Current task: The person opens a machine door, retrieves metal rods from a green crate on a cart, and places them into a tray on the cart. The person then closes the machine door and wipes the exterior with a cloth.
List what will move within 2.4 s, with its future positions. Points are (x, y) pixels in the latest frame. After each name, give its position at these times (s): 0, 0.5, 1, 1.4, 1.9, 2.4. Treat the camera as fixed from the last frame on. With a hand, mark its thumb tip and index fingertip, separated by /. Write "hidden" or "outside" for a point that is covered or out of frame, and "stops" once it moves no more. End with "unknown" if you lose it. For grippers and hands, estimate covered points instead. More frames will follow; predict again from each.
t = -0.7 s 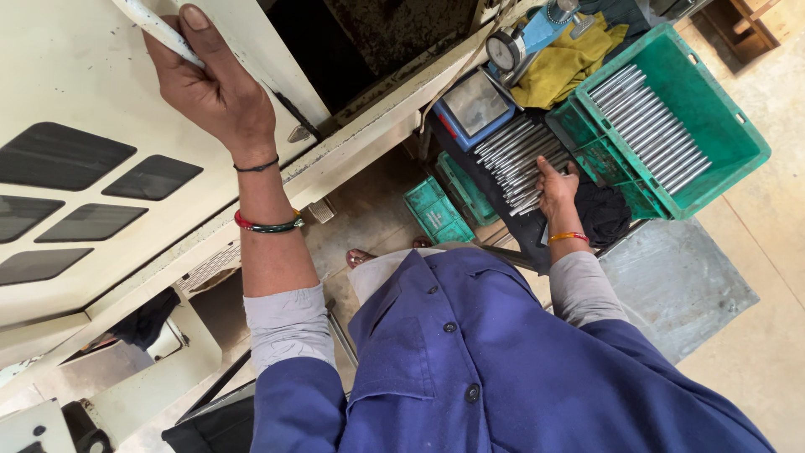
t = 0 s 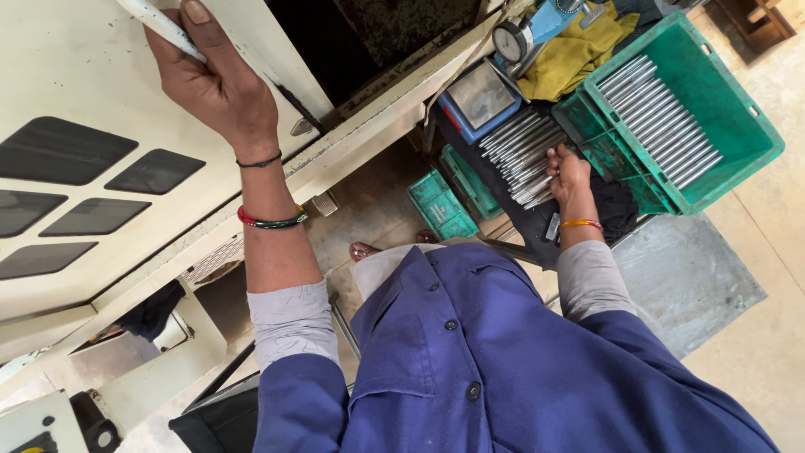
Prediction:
left hand: (193, 15)/(211, 25) (191, 22)/(202, 12) (192, 25)/outside (193, 22)/(202, 10) (191, 19)/(203, 12) (192, 10)/(212, 35)
right hand: (559, 142)/(559, 145) (528, 187)/(579, 135) (525, 176)/(574, 138) (508, 205)/(558, 157) (509, 194)/(554, 151) (511, 196)/(541, 151)

